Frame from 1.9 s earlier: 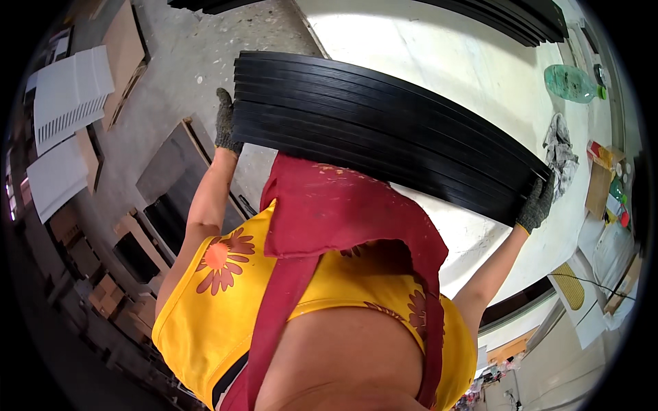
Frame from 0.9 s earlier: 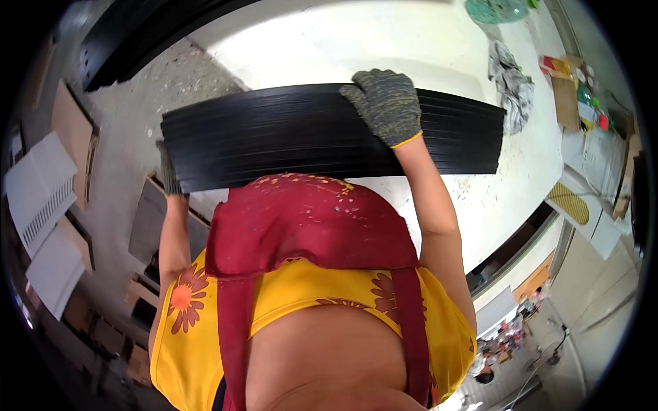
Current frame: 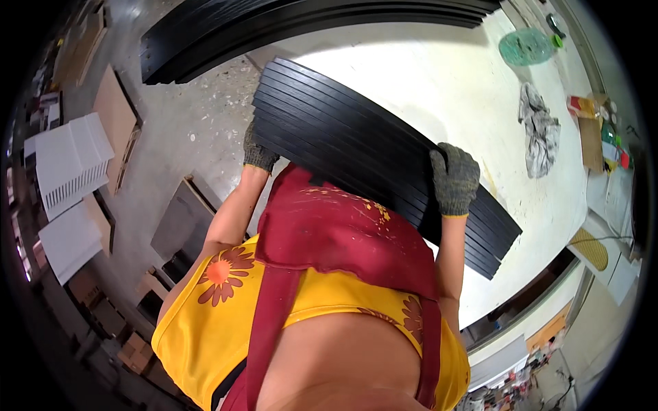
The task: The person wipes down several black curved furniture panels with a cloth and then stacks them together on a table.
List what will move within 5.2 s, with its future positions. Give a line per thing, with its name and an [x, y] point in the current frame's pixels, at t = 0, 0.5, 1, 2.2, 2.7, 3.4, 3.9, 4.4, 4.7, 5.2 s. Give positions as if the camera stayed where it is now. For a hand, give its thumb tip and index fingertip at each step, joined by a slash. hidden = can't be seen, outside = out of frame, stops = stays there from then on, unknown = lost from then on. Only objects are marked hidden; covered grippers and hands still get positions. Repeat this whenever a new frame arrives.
stack of black panels: [370, 154] [393, 165] [417, 163] [411, 148] [406, 141] [399, 134] [396, 133] [411, 148] [398, 143] [409, 142]
gray-white cloth: [539, 130] [539, 130] [539, 130] [539, 130] [535, 125] [399, 111] [358, 118] [364, 82] [361, 68] [331, 67]
left hand: [276, 121]/[269, 105] [241, 58]/[282, 49] [279, 55]/[300, 49] [266, 65]/[295, 50] [267, 132]/[264, 82] [314, 140]/[307, 76] [310, 139]/[303, 82] [326, 86]/[313, 34] [334, 82]/[325, 37] [340, 80]/[333, 39]
right hand: [430, 154]/[443, 146] [433, 226]/[435, 211] [443, 216]/[451, 197] [549, 218]/[543, 206] [538, 132]/[551, 131] [417, 131]/[434, 98] [433, 159]/[441, 135] [355, 84]/[364, 66] [354, 70]/[354, 57] [360, 61]/[365, 49]

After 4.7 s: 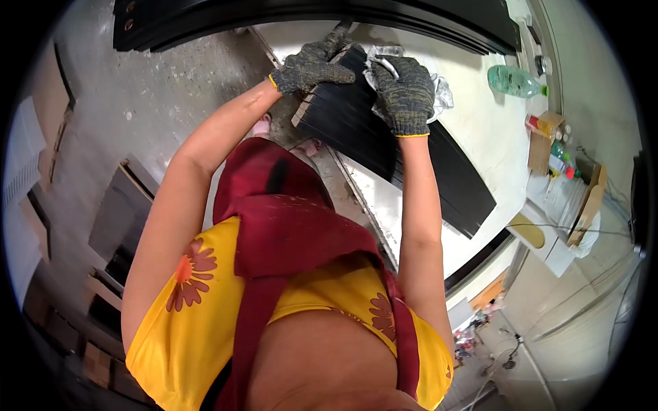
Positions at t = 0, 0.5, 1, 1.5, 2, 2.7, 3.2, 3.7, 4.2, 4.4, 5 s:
stack of black panels: [391, 144] [400, 144] [394, 143] [402, 143] [399, 136] [430, 162] [438, 173] [457, 185] [445, 173] [442, 176] [437, 167]
gray-white cloth: [411, 87] [394, 82] [397, 53] [393, 85] [399, 66] [491, 232] [478, 221] [429, 184] [498, 226] [482, 215] [481, 229]
left hand: [352, 79]/[346, 26] [357, 78]/[352, 30] [354, 71]/[355, 37] [357, 72]/[349, 29] [355, 66]/[347, 23] [334, 90]/[377, 49] [328, 145]/[401, 126] [335, 143]/[395, 133] [330, 146]/[390, 132] [336, 144]/[395, 136] [338, 145]/[397, 135]
right hand: [375, 72]/[376, 58] [387, 67]/[391, 55] [350, 49]/[341, 31] [375, 66]/[383, 53] [384, 62]/[396, 38] [485, 202]/[493, 203] [470, 202]/[473, 196] [433, 180]/[445, 173] [499, 220]/[504, 216] [485, 197]/[490, 197] [484, 211]/[487, 210]

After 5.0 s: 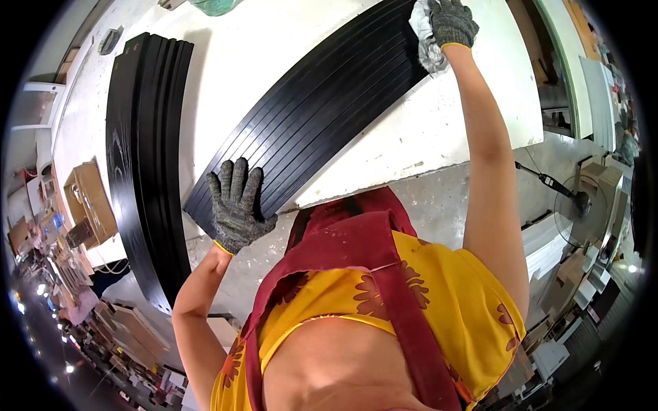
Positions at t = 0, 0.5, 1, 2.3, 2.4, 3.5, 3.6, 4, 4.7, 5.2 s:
stack of black panels: [308, 108] [318, 103] [319, 94] [303, 120] [299, 121] [294, 123] [305, 111] [303, 101] [321, 105] [309, 110]
gray-white cloth: [430, 36] [354, 83] [321, 81] [400, 20] [397, 21] [263, 155] [241, 197] [443, 44] [500, 64] [500, 64]
left hand: [267, 216]/[258, 168] [266, 219]/[257, 173] [268, 217]/[261, 174] [269, 216]/[258, 173] [266, 222]/[250, 180] [253, 233]/[201, 220] [251, 232]/[203, 218] [249, 235]/[201, 216] [253, 240]/[223, 231] [255, 235]/[222, 228]
right hand: [417, 9]/[419, 3] [345, 76]/[339, 62] [324, 83]/[305, 73] outside [405, 2]/outside [277, 164]/[272, 153] [254, 230]/[246, 217] [430, 30]/[434, 23] [450, 52]/[448, 22] [451, 47]/[447, 20]

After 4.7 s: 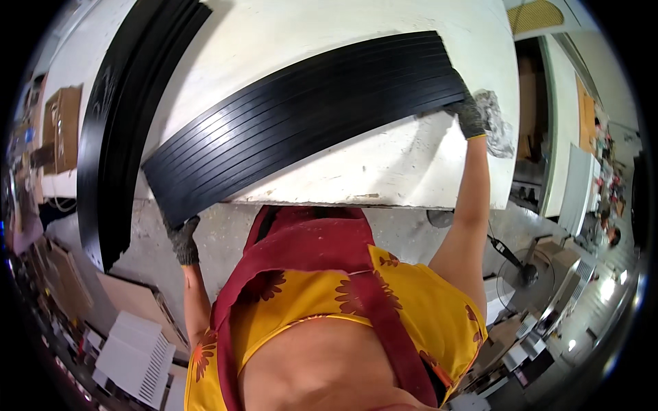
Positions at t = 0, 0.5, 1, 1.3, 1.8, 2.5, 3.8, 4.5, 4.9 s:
stack of black panels: [303, 111] [291, 111] [278, 91] stops
smaller stack of black panels: hidden hidden [309, 168] [302, 166] [320, 207] [320, 155] [310, 164] [313, 136] [314, 142]
gray-white cloth: [496, 123] [496, 123] [496, 123] [496, 123] [496, 123] [496, 123] [365, 131] [324, 161] [491, 109]
left hand: [197, 219]/[172, 201] [200, 215]/[172, 197] [199, 233]/[168, 210] [195, 231]/[164, 203] [179, 231]/[191, 229] [167, 207]/[189, 209] [170, 210]/[188, 209] [167, 203]/[185, 203] [166, 205]/[186, 204]
right hand: [444, 103]/[455, 75] [447, 98]/[454, 73] [444, 137]/[450, 105] [446, 146]/[451, 108] [462, 163]/[455, 153] [454, 98]/[459, 108] [374, 138]/[371, 120] [313, 175]/[310, 138] [485, 103]/[488, 100]

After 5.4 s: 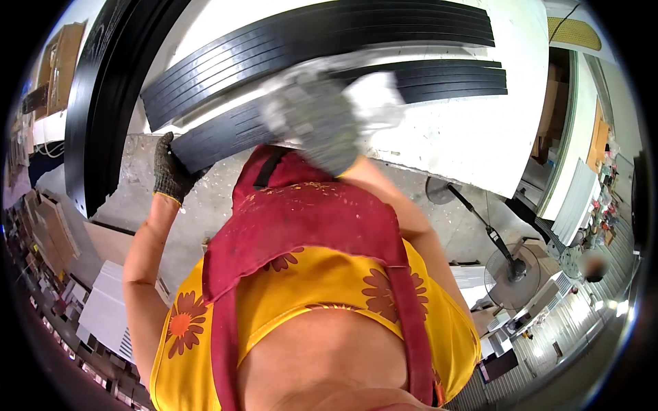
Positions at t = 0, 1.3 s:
smaller stack of black panels: [334, 95] [315, 106]
gray-white cloth: [334, 98] [461, 68]
right hand: [300, 115]/[296, 89] [474, 68]/[479, 63]

